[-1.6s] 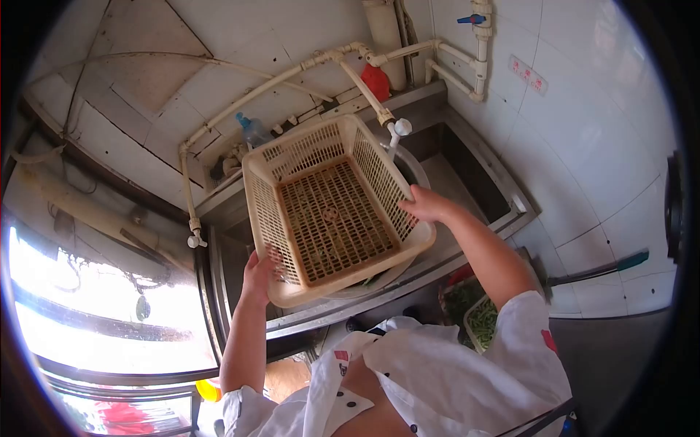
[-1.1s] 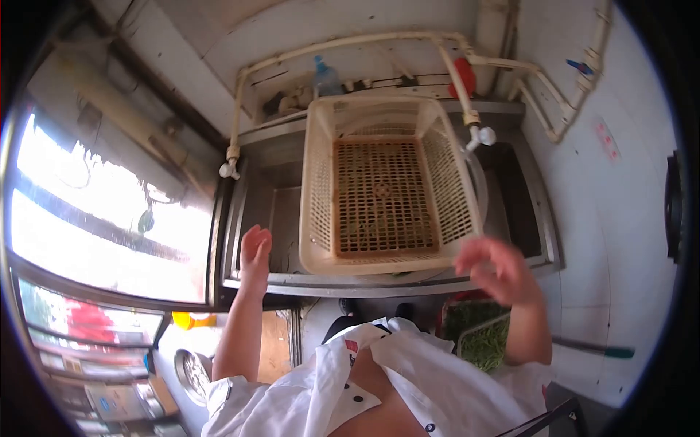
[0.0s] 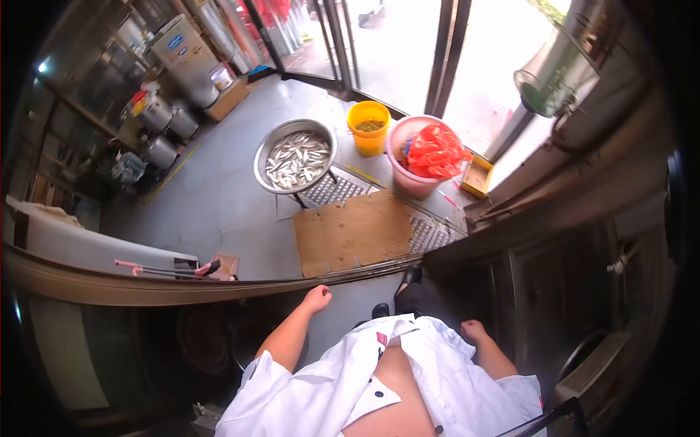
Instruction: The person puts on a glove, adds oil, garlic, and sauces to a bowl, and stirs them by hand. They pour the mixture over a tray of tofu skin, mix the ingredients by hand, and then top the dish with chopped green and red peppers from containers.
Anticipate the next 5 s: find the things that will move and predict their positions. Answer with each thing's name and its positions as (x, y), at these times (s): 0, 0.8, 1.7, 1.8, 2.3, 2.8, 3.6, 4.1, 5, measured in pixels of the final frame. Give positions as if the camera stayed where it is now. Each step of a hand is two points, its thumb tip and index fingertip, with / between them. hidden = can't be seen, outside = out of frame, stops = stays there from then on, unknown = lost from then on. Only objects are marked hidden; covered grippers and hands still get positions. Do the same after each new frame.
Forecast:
left hand: (331, 294)/(327, 289) (249, 232)/(248, 234) (172, 231)/(175, 234) (163, 225)/(165, 229) (124, 213)/(125, 215) (113, 229)/(115, 232) (83, 222)/(84, 224) (88, 220)/(90, 222) (86, 157)/(87, 157)
right hand: (459, 324)/(459, 326) (316, 102)/(317, 106) (201, 150)/(204, 150) (168, 154)/(169, 153) (164, 166)/(166, 166) (127, 177)/(128, 179) (99, 185)/(100, 186) (84, 179)/(85, 180) (96, 149)/(97, 149)

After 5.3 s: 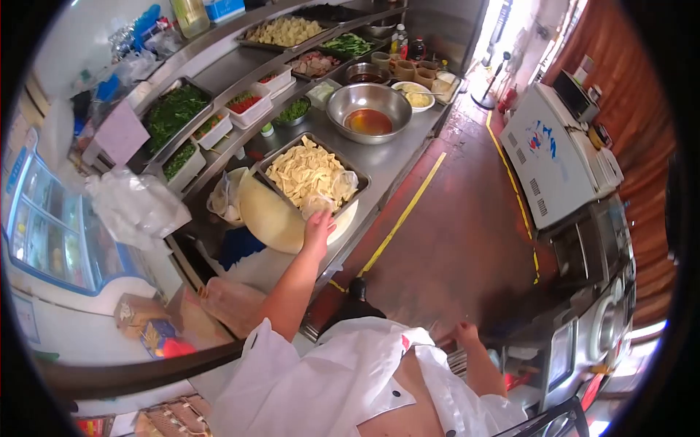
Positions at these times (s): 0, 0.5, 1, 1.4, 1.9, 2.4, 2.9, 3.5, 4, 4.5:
crumpled clear plastic glove: (317, 205) (304, 195) (256, 196) stops
left hand: (326, 206)/(327, 207) (300, 192)/(303, 201) (269, 191)/(270, 201) (299, 186)/(287, 185) (329, 152)/(325, 153) (319, 150)/(316, 148) (334, 135)/(332, 131) (336, 136)/(333, 133) (340, 143)/(340, 141) (341, 135)/(340, 134)
right hand: (455, 323)/(456, 327) (464, 266)/(462, 270) (430, 138)/(428, 141) (438, 164)/(432, 164) (346, 148)/(347, 145) (333, 133)/(334, 129) (336, 124)/(340, 127) (332, 115)/(316, 130) (329, 111)/(316, 125) (323, 111)/(307, 126)

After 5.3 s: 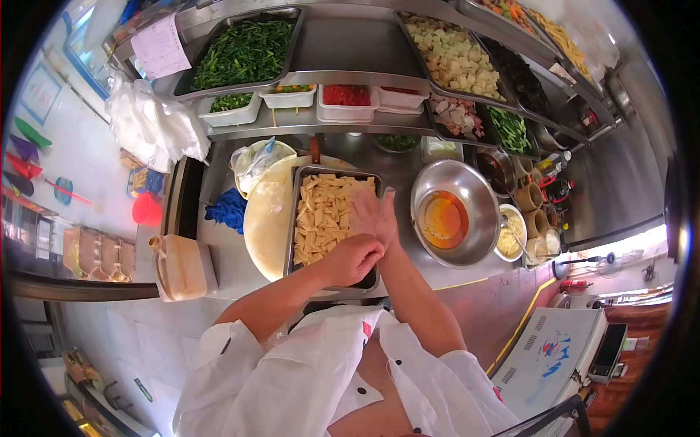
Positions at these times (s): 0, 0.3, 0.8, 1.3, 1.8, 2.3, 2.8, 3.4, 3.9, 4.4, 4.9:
left hand: (378, 256)/(378, 254) (391, 270)/(391, 267) (389, 245)/(381, 235) (387, 256)/(387, 252) (386, 266)/(385, 262) (375, 271)/(374, 267) (243, 213)/(248, 213) (238, 155)/(240, 163) (359, 256)/(365, 253) (436, 281)/(433, 284) (495, 344)/(491, 342)
right hand: (384, 193)/(361, 190) (391, 188)/(366, 184) (401, 183)/(389, 178) (403, 187)/(374, 183) (375, 189)/(362, 184) (374, 196)/(349, 182) (435, 221)/(393, 208) (437, 242)/(406, 231) (423, 221)/(378, 232) (448, 262)/(397, 270) (535, 352)/(504, 365)

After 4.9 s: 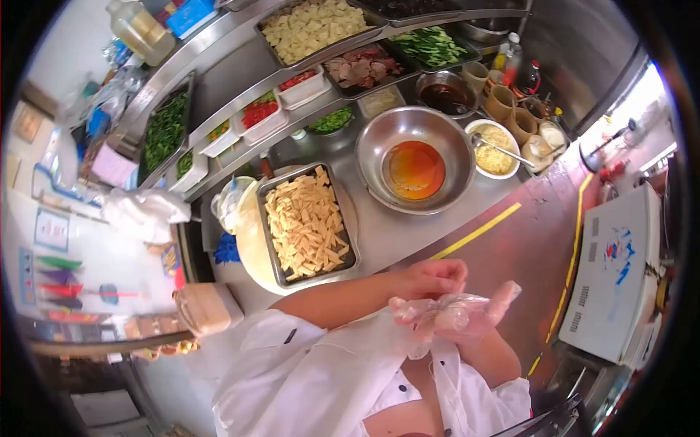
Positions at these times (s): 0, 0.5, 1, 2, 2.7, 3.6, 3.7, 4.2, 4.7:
large steel mixing bowl: (416, 160) (416, 160) (416, 160) (416, 160) (416, 160) (416, 160) (416, 161) (506, 113) (522, 96)
small metal ladle: hidden (512, 109) (512, 109) (512, 109) (512, 109) (512, 109) (512, 109) (506, 103) (525, 122)
left hand: (460, 287)/(458, 285) (576, 281)/(568, 273) (588, 219)/(573, 192) (516, 140)/(506, 123) (560, 136)/(563, 132) (388, 207)/(382, 205) (386, 202)/(382, 197) (482, 148)/(464, 144) (507, 96)/(497, 91)
right hand: (508, 287)/(438, 318) (609, 282)/(573, 269) (618, 205)/(575, 150) (540, 65)/(513, 47) (540, 76)/(510, 76) (546, 128)/(545, 131) (541, 115)/(539, 117) (515, 102)/(513, 100) (535, 113)/(532, 119)

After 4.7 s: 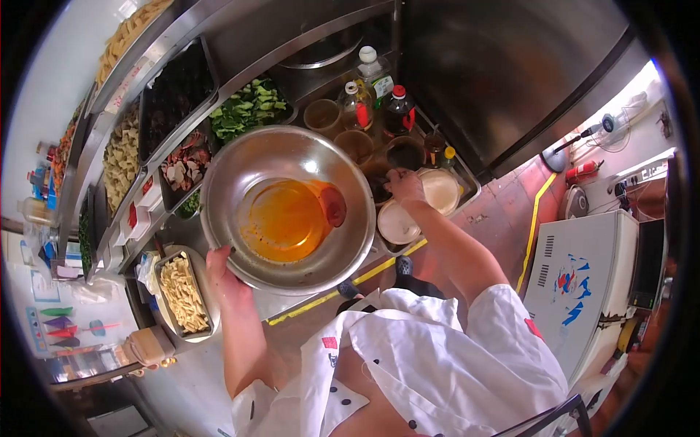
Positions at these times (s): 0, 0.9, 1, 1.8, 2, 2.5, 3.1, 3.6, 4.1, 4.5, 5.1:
large steel mixing bowl: (288, 210) (285, 206) (285, 206) (288, 205) (285, 207) (282, 210) (290, 208) (289, 208) (285, 210) (271, 215) (206, 261)
small metal ladle: (386, 178) (311, 200) (320, 229) (391, 184) (394, 176) (310, 213) (404, 162) (414, 155) (317, 229) (374, 201) (375, 199)
left hand: (224, 249)/(225, 234) (242, 220)/(243, 235) (242, 220)/(243, 235) (242, 221)/(242, 238) (241, 222)/(243, 237) (240, 224)/(243, 239) (243, 223)/(243, 240) (243, 223)/(244, 239) (241, 225)/(241, 237) (208, 243)/(210, 234) (170, 318)/(174, 305)
right hand: (390, 173)/(391, 177) (348, 227)/(343, 220) (350, 236)/(346, 229) (395, 172)/(397, 175) (403, 167)/(405, 172) (350, 238)/(344, 233) (421, 168)/(421, 163) (435, 150)/(435, 152) (362, 232)/(356, 226) (399, 204)/(398, 194) (364, 252)/(358, 229)

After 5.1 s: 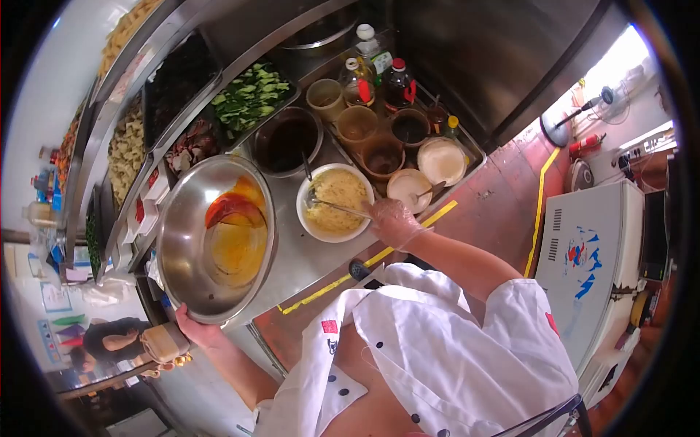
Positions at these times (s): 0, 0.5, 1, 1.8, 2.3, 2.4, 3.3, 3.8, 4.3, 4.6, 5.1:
large steel mixing bowl: (217, 239) (227, 255) (231, 252) (239, 249) (238, 249) (237, 248) (236, 243) (306, 181) (321, 169) (318, 175) (318, 175)
long-handled metal spoon: (341, 208) (331, 210) (345, 196) (344, 192) (346, 194) (343, 196) (344, 209) hidden hidden hidden hidden
left hand: (181, 304)/(186, 290) (193, 311)/(197, 296) (194, 306)/(198, 292) (199, 301)/(203, 286) (198, 298)/(203, 286) (198, 297)/(203, 285) (189, 293)/(196, 277) (235, 202)/(235, 195) (259, 183)/(251, 164) (259, 195)/(250, 173) (258, 192)/(251, 174)
right hand: (376, 221)/(369, 198) (370, 230)/(351, 212) (383, 232)/(371, 211) (381, 225)/(369, 204) (385, 229)/(372, 207) (381, 230)/(367, 208) (397, 223)/(397, 207) (438, 194)/(438, 187) (431, 180)/(435, 175) (424, 194)/(423, 189) (432, 186)/(431, 187)

